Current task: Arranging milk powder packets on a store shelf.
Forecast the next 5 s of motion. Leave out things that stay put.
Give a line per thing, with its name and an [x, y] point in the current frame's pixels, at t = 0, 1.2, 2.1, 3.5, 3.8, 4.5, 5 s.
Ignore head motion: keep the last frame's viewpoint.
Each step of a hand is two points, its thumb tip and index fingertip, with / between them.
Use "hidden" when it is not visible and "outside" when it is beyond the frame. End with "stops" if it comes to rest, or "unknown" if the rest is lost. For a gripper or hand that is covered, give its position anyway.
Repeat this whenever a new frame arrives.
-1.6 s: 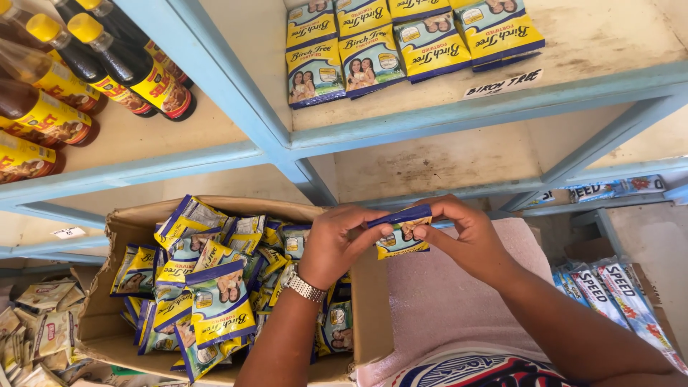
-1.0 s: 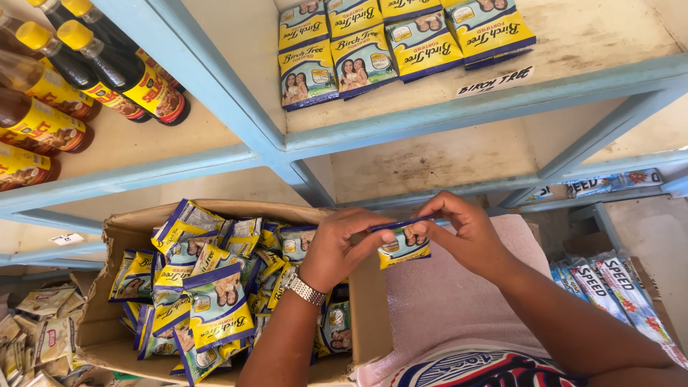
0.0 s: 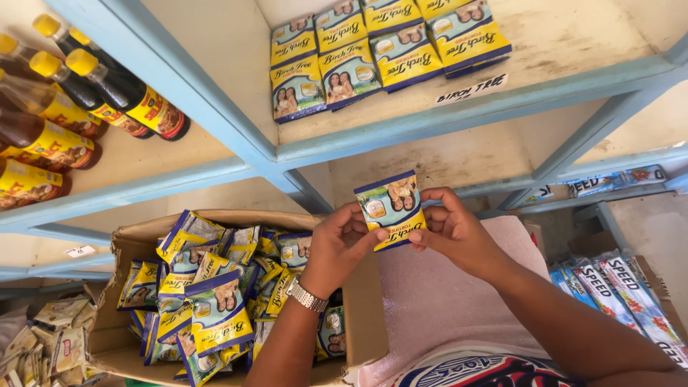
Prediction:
yellow and blue Birch Tree milk powder packet: [390, 211] outside outside outside outside outside outside
left hand: [383, 235]/[377, 209] [518, 56]/outside [558, 60]/[523, 22] [535, 52]/[509, 12] [545, 38]/outside [534, 27]/outside [529, 53]/[512, 17]
right hand: [415, 235]/[416, 199] [585, 38]/outside [534, 8]/outside outside outside outside outside

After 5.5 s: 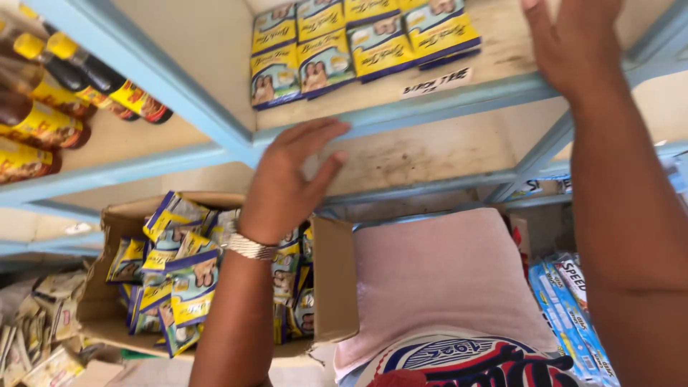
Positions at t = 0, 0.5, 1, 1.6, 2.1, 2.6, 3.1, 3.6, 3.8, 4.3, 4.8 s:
yellow and blue Birch Tree milk powder packet: hidden [262, 249] [264, 247] [258, 253] [253, 257] [292, 236] [317, 275] [342, 255] [346, 249] [353, 236] [362, 242]
left hand: [342, 159]/[346, 127] [263, 247]/[263, 234] [266, 247]/[258, 227] [257, 257]/[253, 242] [263, 250]/[265, 238] [272, 239]/[293, 216] [300, 274]/[319, 225] [307, 268]/[314, 254] [311, 264]/[323, 248] [309, 242]/[310, 238] [320, 261]/[325, 244]
right hand: [537, 18]/outside [483, 142]/[515, 104] [323, 258]/[308, 240] [279, 287]/[264, 273] [281, 288]/[292, 222] [314, 252]/[322, 216] [337, 268]/[331, 240] [384, 231]/[383, 206] [395, 221]/[397, 194] [412, 215]/[419, 182] [408, 234]/[415, 205]

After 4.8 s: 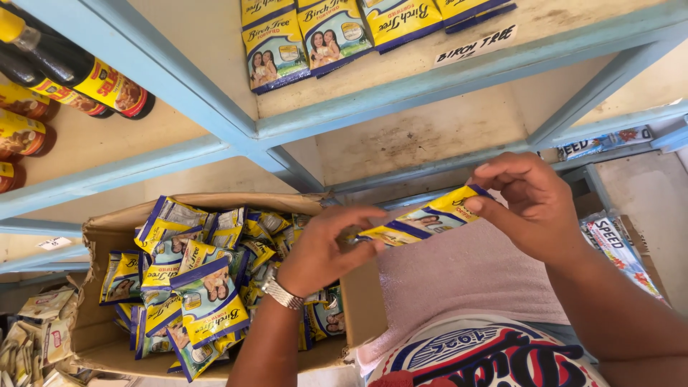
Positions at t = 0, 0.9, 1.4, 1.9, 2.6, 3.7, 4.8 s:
yellow and blue Birch Tree milk powder packet: [424, 220] [524, 170] [526, 154] [520, 154] [527, 141] [594, 10] outside
left hand: [377, 245]/[380, 226] [507, 173]/[501, 153] [524, 175]/[503, 121] [514, 177]/[493, 122] [518, 162]/[490, 126] [570, 117]/[611, 30] [545, 63]/outside
right hand: [474, 206]/[484, 174] [590, 172]/[528, 151] [537, 183]/[529, 151] [542, 181]/[536, 149] [559, 174]/[557, 131] [651, 22]/[659, 1] [579, 21]/outside

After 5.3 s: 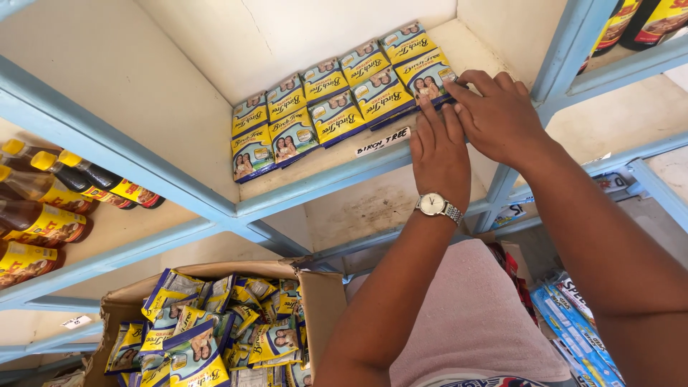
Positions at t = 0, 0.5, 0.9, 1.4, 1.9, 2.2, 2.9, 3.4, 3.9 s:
left hand: [453, 136]/[445, 103] [453, 140]/[450, 106] [453, 141]/[450, 106] [455, 155]/[457, 114] [447, 185]/[463, 131] [430, 239]/[433, 203] [275, 286]/[270, 269] [262, 301]/[256, 284] [302, 309]/[293, 295]
right hand: [460, 109]/[449, 86] [463, 104]/[462, 90] [463, 106]/[457, 95] [468, 115]/[463, 101] [468, 147]/[485, 104] [456, 173]/[489, 118] [343, 282]/[329, 243] [278, 356]/[265, 339] [279, 367]/[285, 346]

